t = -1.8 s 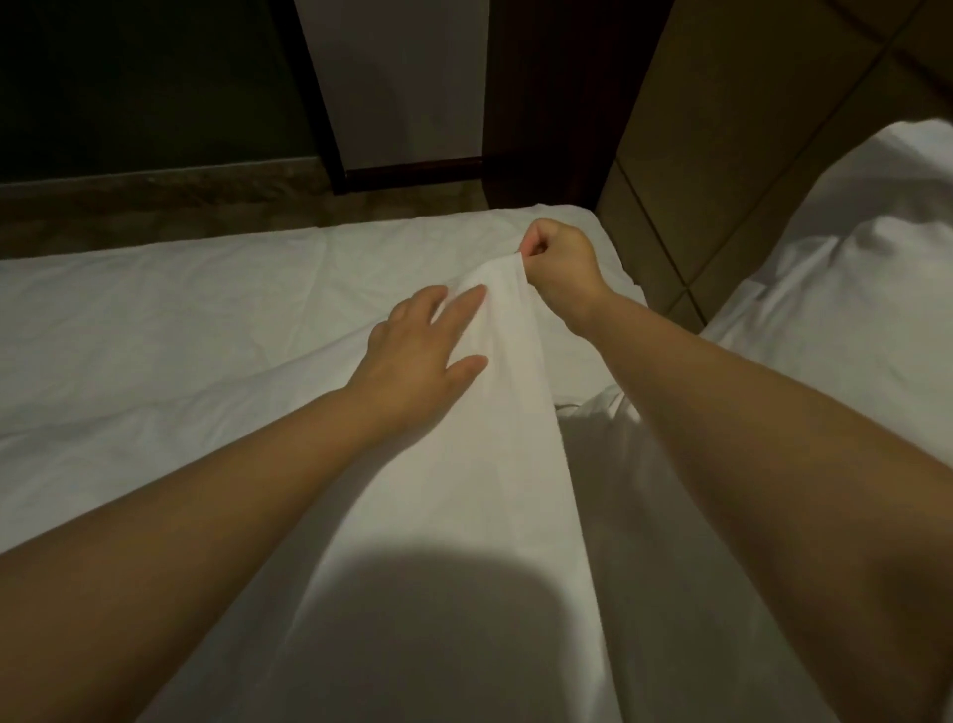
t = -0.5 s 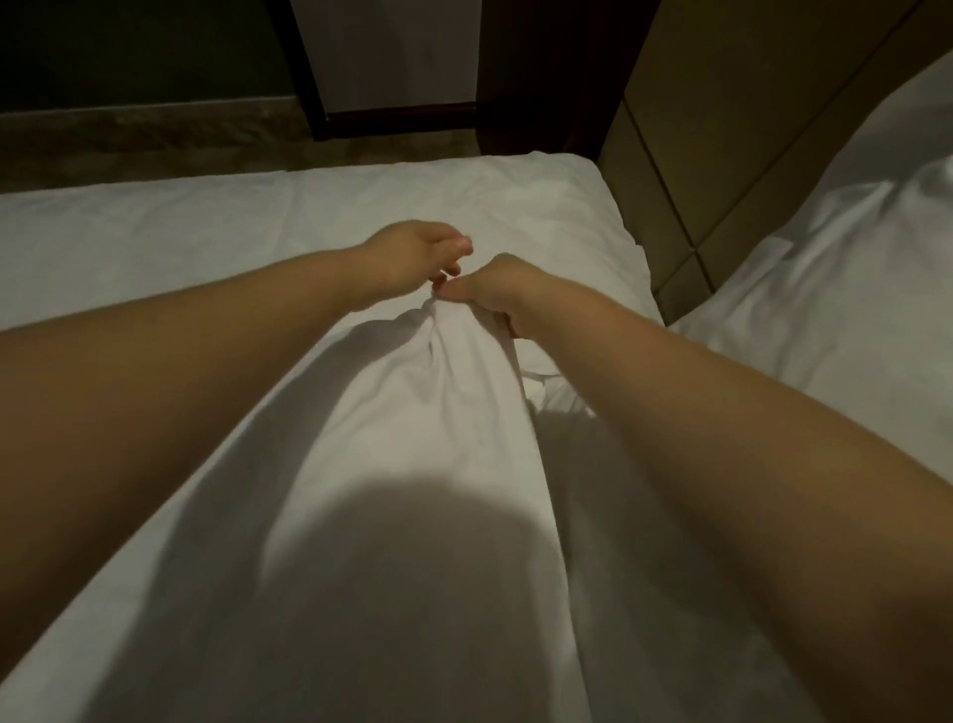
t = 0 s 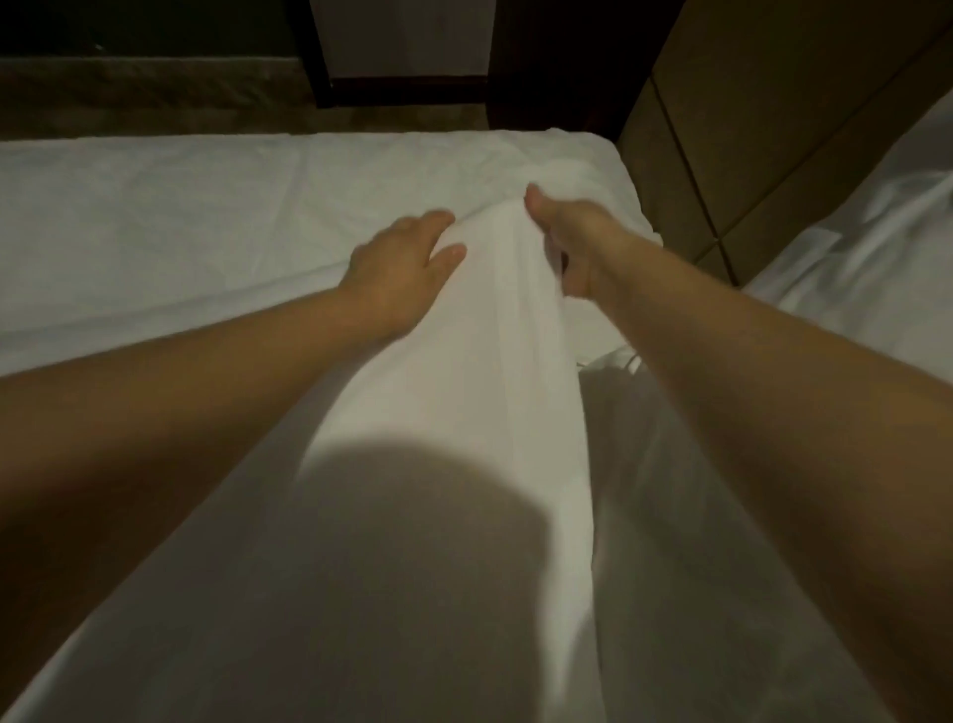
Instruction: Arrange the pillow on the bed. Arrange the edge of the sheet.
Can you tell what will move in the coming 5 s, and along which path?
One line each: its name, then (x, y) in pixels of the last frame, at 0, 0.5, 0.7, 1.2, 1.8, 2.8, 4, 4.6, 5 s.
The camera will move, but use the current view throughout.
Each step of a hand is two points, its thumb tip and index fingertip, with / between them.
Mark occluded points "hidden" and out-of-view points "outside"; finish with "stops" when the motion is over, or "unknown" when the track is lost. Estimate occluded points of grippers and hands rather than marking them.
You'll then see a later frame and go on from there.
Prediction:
white duvet sheet: (402, 492) (358, 521) (348, 526) (348, 526) (348, 526) (348, 526) outside outside outside
left hand: (459, 241)/(450, 213) (414, 300)/(407, 248) (423, 316)/(418, 260) (239, 603)/(202, 464) unknown
right hand: (515, 191)/(509, 223) (522, 260)/(545, 267) (499, 290)/(517, 240) (359, 555)/(394, 418) unknown

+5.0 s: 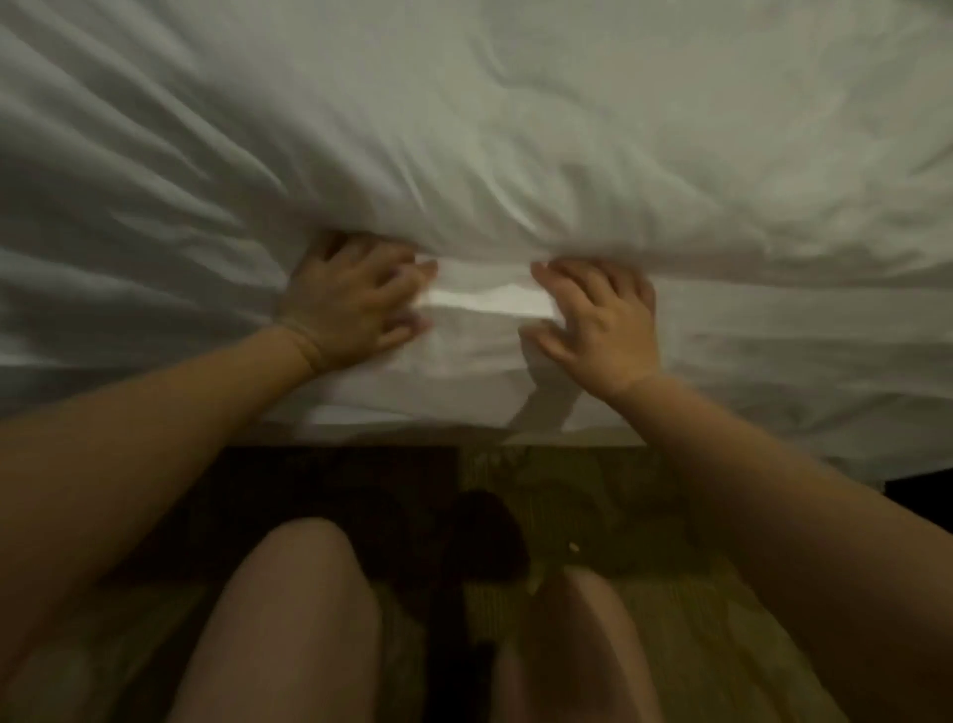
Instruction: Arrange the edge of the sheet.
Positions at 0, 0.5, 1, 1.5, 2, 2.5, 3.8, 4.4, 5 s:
white duvet sheet: (417, 134) (486, 145) (502, 185) (619, 196) (767, 171) (795, 163) (354, 67) stops
left hand: (425, 315)/(423, 262) (435, 325)/(404, 316) (389, 410)/(387, 423) (679, 407)/(680, 389) (751, 377)/(835, 320) (893, 330)/(842, 323) (736, 327)/(729, 233) (102, 295)/(59, 208) outside
right hand: (528, 324)/(541, 271) (597, 314)/(586, 301) (595, 412)/(579, 390) (773, 423)/(780, 390) (928, 374)/outside outside (719, 306)/(737, 207) (179, 321)/(165, 244) outside

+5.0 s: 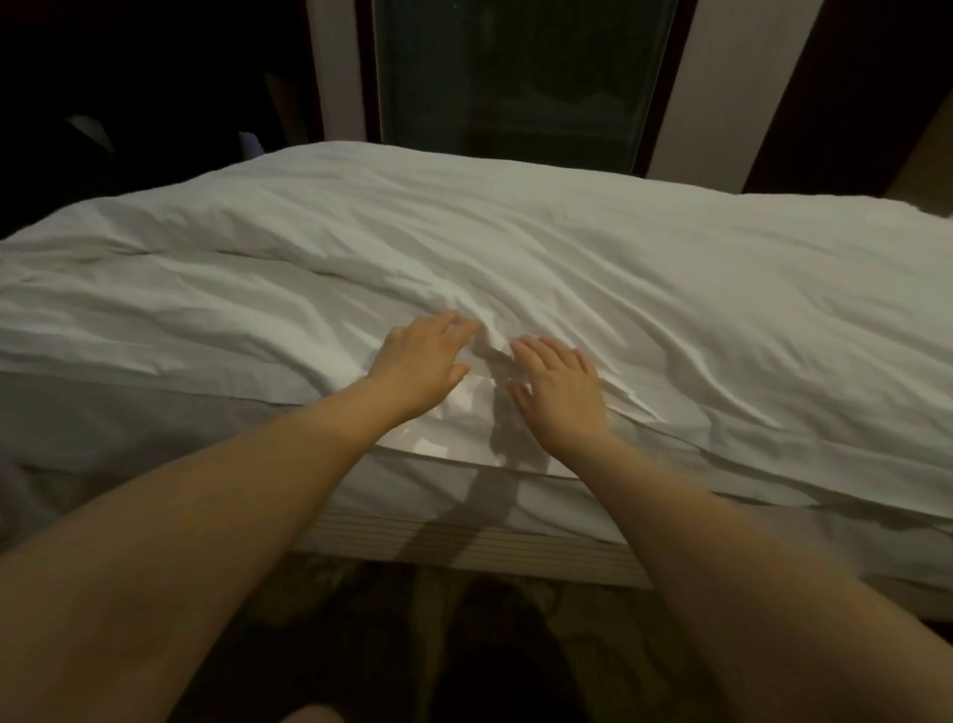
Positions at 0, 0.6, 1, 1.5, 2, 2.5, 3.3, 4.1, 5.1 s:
white duvet sheet: (521, 283) (528, 283) (530, 282) (469, 317) (380, 301) (357, 286) (400, 259) (394, 265) (347, 290)
left hand: (468, 359)/(475, 315) (471, 329)/(456, 292) (389, 317)/(399, 328) (360, 413)/(354, 407) (210, 419)/(206, 384) (246, 383)/(255, 361) (278, 342)/(273, 301) (213, 267)/(219, 274) (159, 395)/(165, 375)
right hand: (512, 381)/(513, 341) (530, 323)/(536, 344) (513, 338)/(522, 350) (477, 421)/(472, 411) (322, 432)/(306, 398) (339, 384)/(326, 375) (327, 315)/(334, 315) (286, 310)/(266, 278) (178, 403)/(186, 365)

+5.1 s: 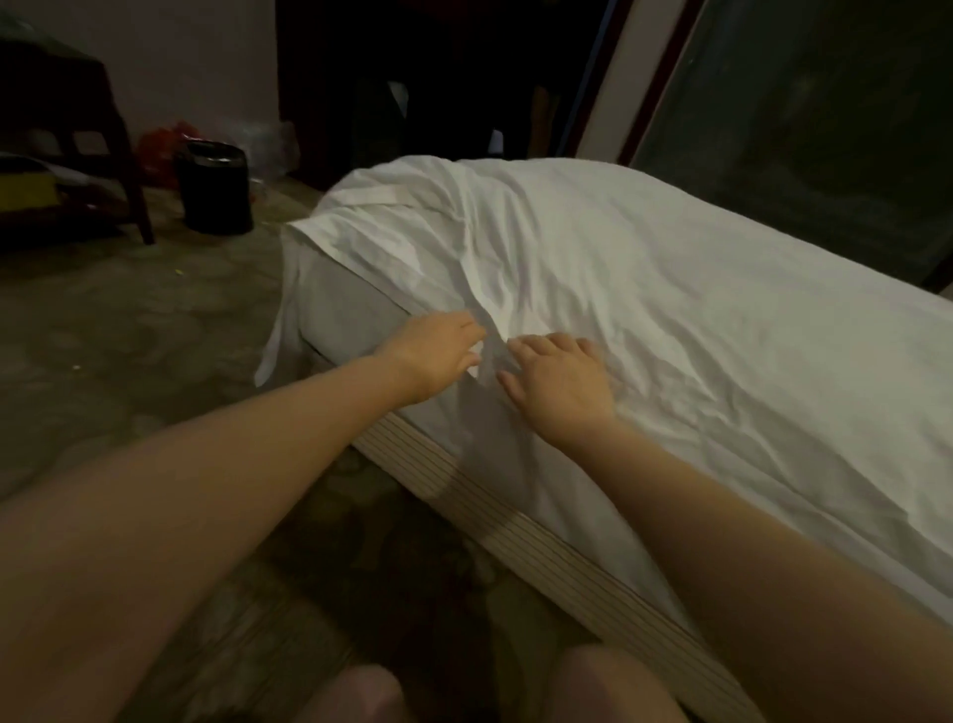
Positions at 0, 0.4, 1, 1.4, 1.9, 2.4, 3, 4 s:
white duvet sheet: (670, 321) (626, 289) (582, 256) (595, 237) (536, 225) (491, 236) (477, 214) (369, 182)
left hand: (480, 347)/(482, 330) (439, 292)/(440, 258) (437, 229)/(434, 198) (450, 199)/(460, 199) (393, 199)/(396, 222) (370, 262)/(356, 272) (346, 251)/(352, 238) (266, 241)/(279, 248)
right hand: (499, 363)/(508, 331) (463, 301)/(475, 248) (464, 232)/(461, 234) (478, 195)/(467, 186) (414, 213)/(429, 227) (382, 275)/(404, 294) (370, 257)/(389, 264) (285, 232)/(303, 234)

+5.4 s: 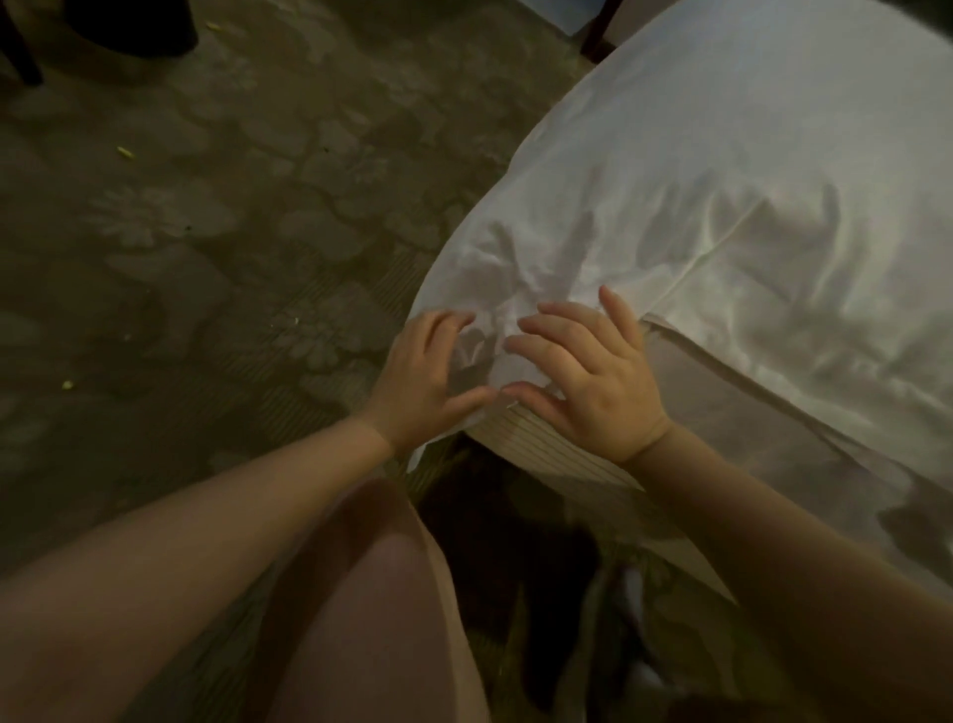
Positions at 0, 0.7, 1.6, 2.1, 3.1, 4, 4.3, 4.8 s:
white duvet sheet: (774, 224) (774, 224) (505, 272) (514, 270) (503, 278) (473, 259) (503, 245) (642, 78)
left hand: (506, 378)/(469, 314) (418, 424)/(358, 389) (404, 420)/(352, 395) (395, 421)/(346, 401) (370, 418)/(379, 403) (303, 357)/(272, 332) (304, 334)/(284, 304) (245, 57)/(267, 71)
right hand: (501, 370)/(513, 326) (460, 452)/(439, 419) (399, 419)/(406, 389) (440, 435)/(407, 404) (394, 388)/(400, 392) (333, 314)/(345, 312) (326, 286)/(332, 304) (394, 104)/(394, 147)

